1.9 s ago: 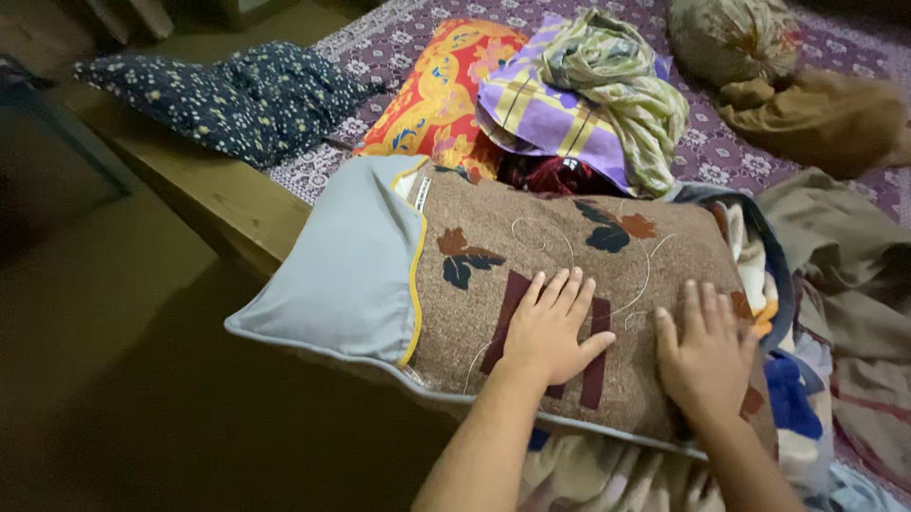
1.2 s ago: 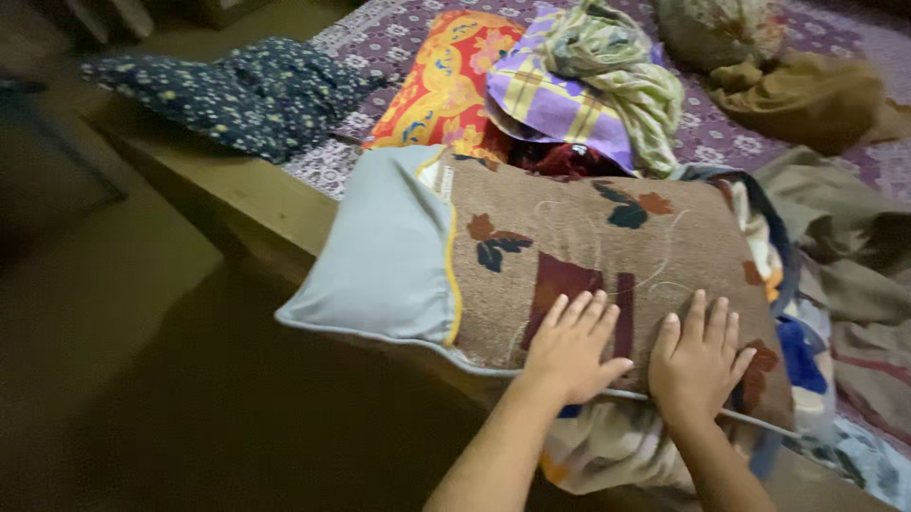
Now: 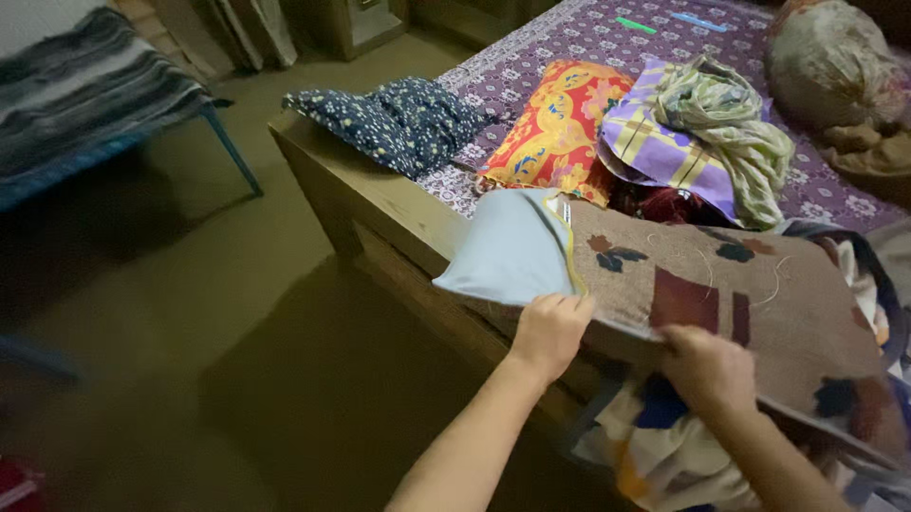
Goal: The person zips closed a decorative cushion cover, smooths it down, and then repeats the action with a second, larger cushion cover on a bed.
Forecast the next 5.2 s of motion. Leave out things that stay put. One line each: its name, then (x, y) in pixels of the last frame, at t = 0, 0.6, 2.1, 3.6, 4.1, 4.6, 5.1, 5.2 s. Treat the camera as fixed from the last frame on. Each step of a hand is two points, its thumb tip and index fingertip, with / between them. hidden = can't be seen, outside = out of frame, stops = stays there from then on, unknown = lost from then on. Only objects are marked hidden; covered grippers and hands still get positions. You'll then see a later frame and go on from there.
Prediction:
brown leaf-patterned cushion: (676, 292) (781, 389) outside hidden hidden hidden hidden hidden
left hand: (577, 322)/(585, 312) (736, 300)/(741, 286) outside unknown
right hand: (662, 350)/(658, 332) (852, 331)/(840, 321) outside unknown

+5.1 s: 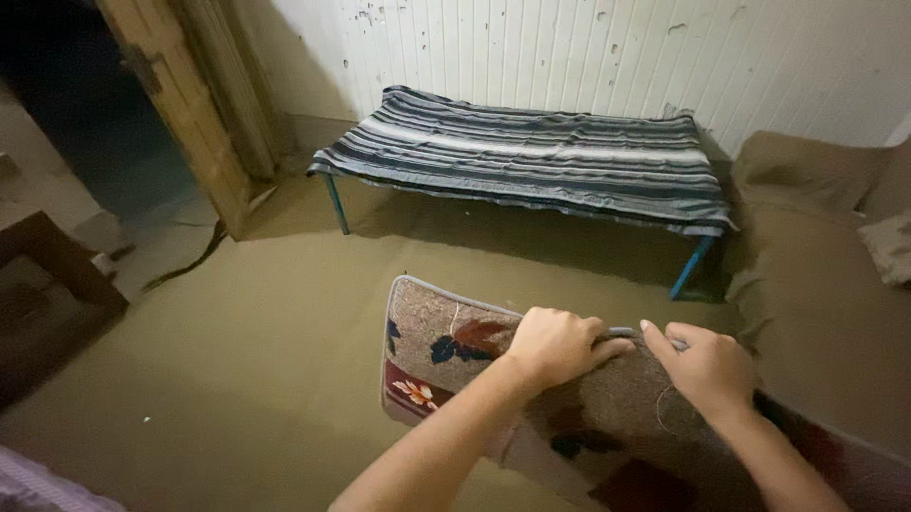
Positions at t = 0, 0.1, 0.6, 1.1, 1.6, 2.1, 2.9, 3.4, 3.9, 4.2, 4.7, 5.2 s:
brown leaf-patterned cushion: (619, 424) (623, 396) (634, 293) (610, 249) (546, 185) (508, 146) (497, 108) (498, 99) (475, 88) (454, 72) (442, 69) (446, 61)
left hand: (631, 348)/(596, 341) (631, 327)/(595, 323) (632, 231)/(602, 245) (600, 192)/(575, 207) (542, 137)/(524, 153) (506, 100)/(492, 116) (491, 71)/(477, 85) (489, 64)/(477, 79) (465, 53)/(455, 67) (447, 38)/(437, 51) (435, 37)/(428, 49) (436, 36)/(429, 48)
right hand: (648, 326)/(679, 364) (648, 307)/(681, 342) (644, 222)/(665, 246) (613, 182)/(632, 204) (557, 134)/(572, 150) (522, 102)/(535, 116) (504, 72)/(517, 85) (498, 62)/(509, 73) (475, 54)/(487, 63) (458, 37)/(468, 47) (446, 38)/(456, 48) (444, 35)/(454, 43)

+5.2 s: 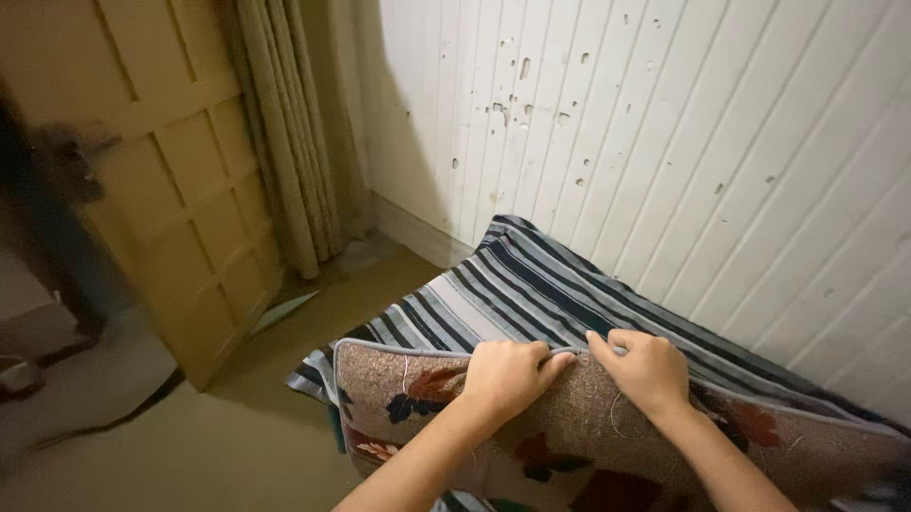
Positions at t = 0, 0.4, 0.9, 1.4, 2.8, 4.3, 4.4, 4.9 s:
brown leaf-patterned cushion: (584, 438) (557, 376) (508, 347) (498, 329) (463, 302) (444, 323) stops
left hand: (571, 361)/(540, 368) (544, 319)/(519, 333) (500, 293)/(481, 310) (487, 285)/(475, 303) (452, 283)/(443, 269) (511, 312)/(505, 291) stops
right hand: (592, 335)/(617, 360) (559, 296)/(582, 316) (521, 277)/(542, 294) (505, 272)/(524, 285) (455, 266)/(461, 264) (510, 303)/(524, 291) (512, 306)/(530, 292) (510, 304)/(548, 298)

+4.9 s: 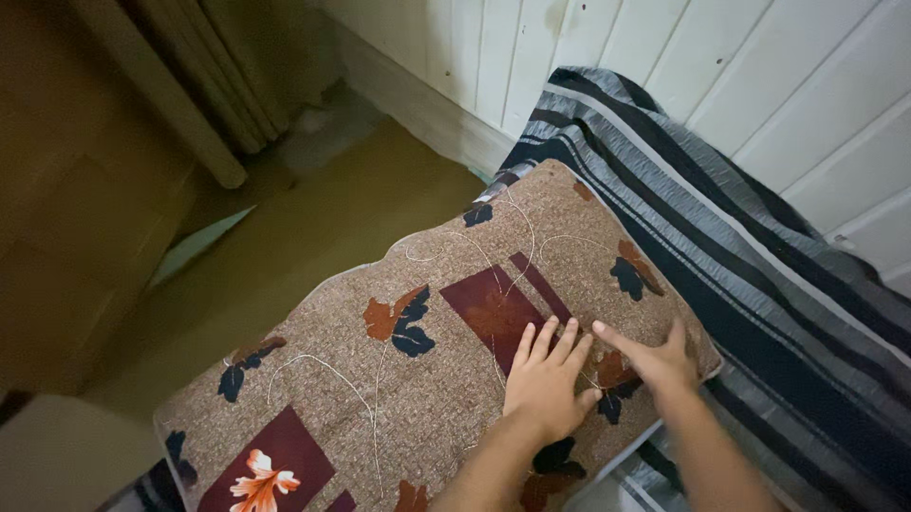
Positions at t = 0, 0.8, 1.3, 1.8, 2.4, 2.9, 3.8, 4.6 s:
brown leaf-patterned cushion: (434, 370) (458, 356) (453, 389) stops
left hand: (598, 396)/(586, 331) (598, 354)/(583, 302) (568, 397)/(562, 339) (502, 426)/(501, 369) (387, 479)/(384, 415) outside/(321, 431) outside outside
right hand: (594, 336)/(681, 313) (636, 280)/(722, 268) (575, 339)/(607, 304) (520, 366)/(546, 325) (406, 411)/(431, 362) (343, 450)/(372, 391) outside outside

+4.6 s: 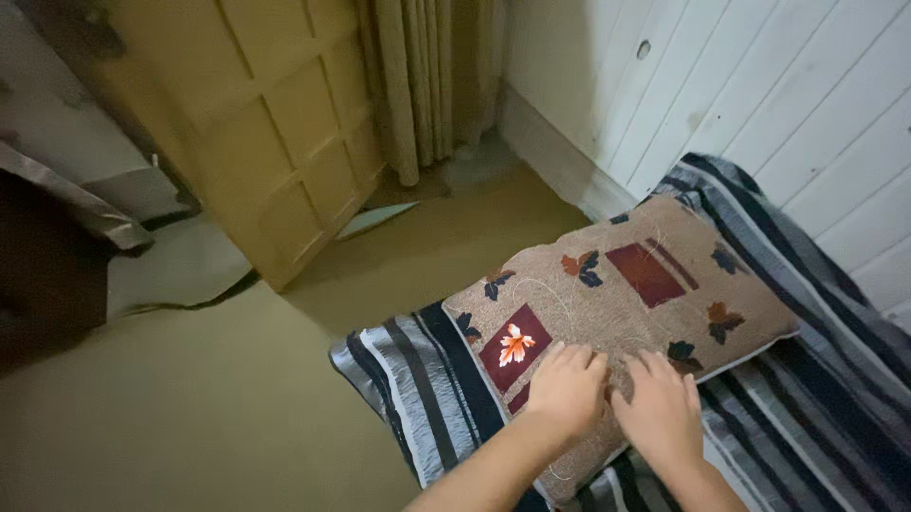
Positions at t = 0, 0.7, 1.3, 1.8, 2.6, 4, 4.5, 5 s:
left hand: (607, 389)/(605, 357) (587, 314)/(564, 270) (519, 299)/(491, 255) (393, 307)/(346, 278) (142, 504)/(91, 485) outside outside unknown
right hand: (615, 392)/(631, 356) (611, 323)/(639, 294) (533, 292)/(554, 252) (410, 306)/(421, 259) (171, 479)/(182, 402) outside outside outside

